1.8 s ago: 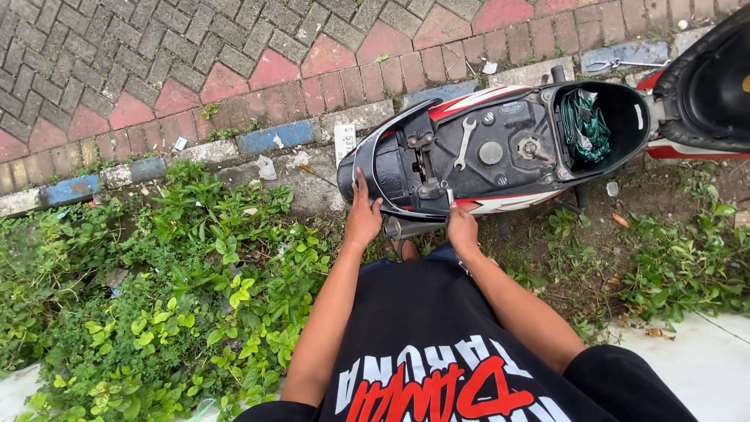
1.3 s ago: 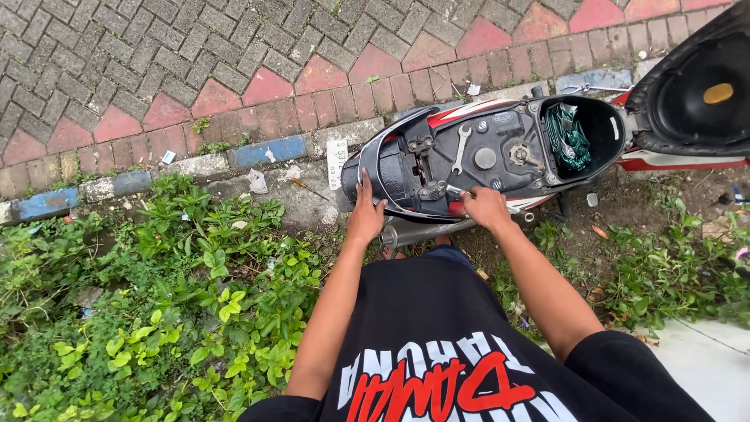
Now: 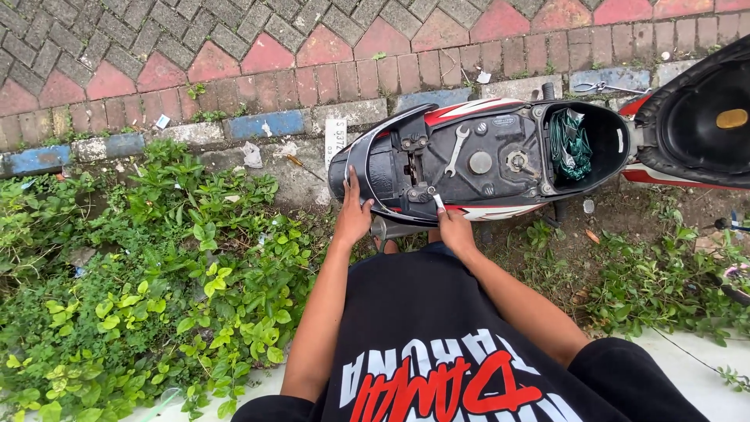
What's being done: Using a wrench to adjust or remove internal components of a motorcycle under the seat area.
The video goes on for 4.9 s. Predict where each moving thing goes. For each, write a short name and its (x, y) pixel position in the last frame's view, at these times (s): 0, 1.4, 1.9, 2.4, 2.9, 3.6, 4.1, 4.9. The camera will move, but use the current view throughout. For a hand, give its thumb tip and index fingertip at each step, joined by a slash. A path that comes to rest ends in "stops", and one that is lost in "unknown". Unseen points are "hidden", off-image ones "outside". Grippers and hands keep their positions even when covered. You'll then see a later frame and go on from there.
long silver ring wrench: (450, 226) (440, 226) (439, 195) (433, 194) (432, 194) (435, 194) (459, 197) (449, 196)
right hand: (441, 209)/(438, 223) (426, 210)/(433, 223) (423, 196)/(430, 194) (412, 194)/(423, 192) (411, 197)/(421, 191) (415, 196)/(423, 187) (441, 197)/(445, 191) (433, 196)/(436, 191)

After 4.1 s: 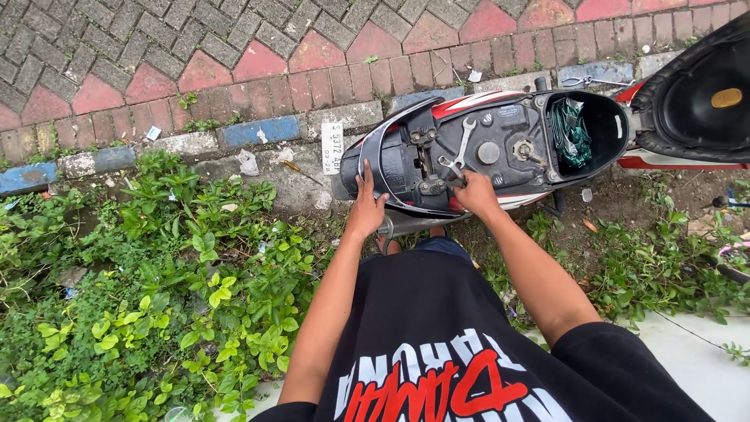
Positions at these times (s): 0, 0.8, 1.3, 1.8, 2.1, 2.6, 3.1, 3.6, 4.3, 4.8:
long silver ring wrench: (471, 186) (461, 186) (461, 181) (457, 176) (458, 178) (457, 176) (458, 174) (458, 173) (488, 166) (488, 170)
left hand: (388, 198)/(366, 160) (386, 196)/(365, 160) (387, 195)/(366, 159) (394, 192)/(371, 155) (390, 188)/(370, 158) (388, 189)/(371, 163) (389, 188)/(372, 163) (390, 188)/(372, 164) (424, 188)/(420, 190) (427, 182)/(428, 183)
right hand: (453, 187)/(456, 182) (445, 187)/(447, 182) (447, 186)/(438, 180) (446, 187)/(438, 180) (446, 185)/(441, 175) (446, 184)/(443, 181) (448, 184)/(445, 180) (448, 184)/(447, 180) (475, 166)/(476, 166) (474, 166)/(474, 167)

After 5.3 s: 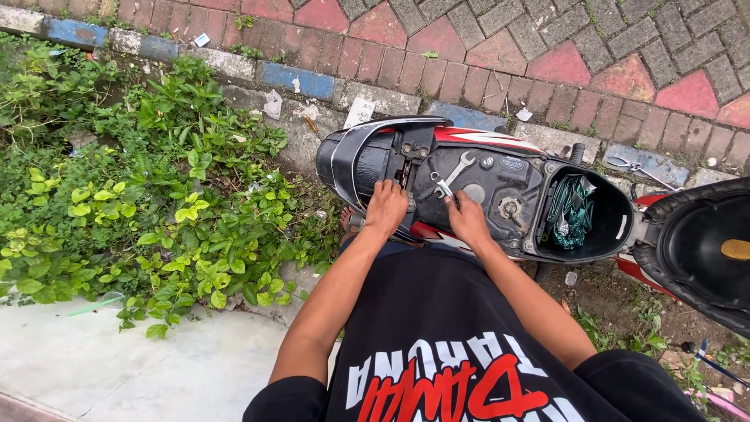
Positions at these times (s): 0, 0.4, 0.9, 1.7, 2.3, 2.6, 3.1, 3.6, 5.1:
long silver ring wrench: (459, 207) (457, 202) (455, 205) (457, 197) (464, 223) (452, 204) (438, 179) (434, 231) (433, 230)
left hand: (398, 199)/(400, 198) (393, 198)/(395, 196) (399, 200)/(398, 200) (396, 200)/(396, 202) (364, 170)/(353, 148) (362, 167)/(335, 149) stops
right hand: (447, 201)/(449, 201) (450, 192)/(448, 191) (446, 193)/(446, 189) (458, 198)/(450, 195) (457, 219)/(460, 224) (446, 205)/(453, 205) (429, 183)/(435, 179) (428, 228)/(435, 235) (427, 226)/(434, 235)

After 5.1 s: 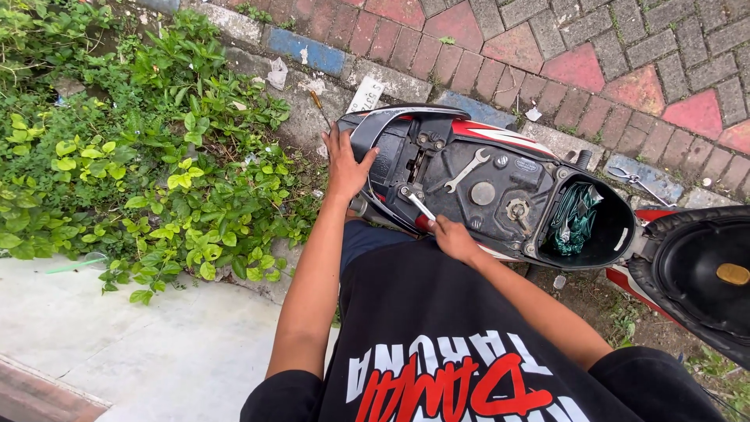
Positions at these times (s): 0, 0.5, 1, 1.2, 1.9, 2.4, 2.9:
long silver ring wrench: (438, 224) (451, 203) (454, 185) (453, 184) (455, 184) (453, 183) (452, 202)
left hand: (378, 151)/(353, 132) (378, 153)/(354, 133) (378, 152)/(357, 132) (373, 149)/(358, 131) (360, 141)/(351, 141) stops
right hand: (433, 220)/(438, 229) (441, 202)/(452, 212) (444, 187)/(454, 190) (444, 187)/(454, 190) (444, 186)/(453, 188) (444, 185)/(454, 187) (441, 200)/(451, 208)

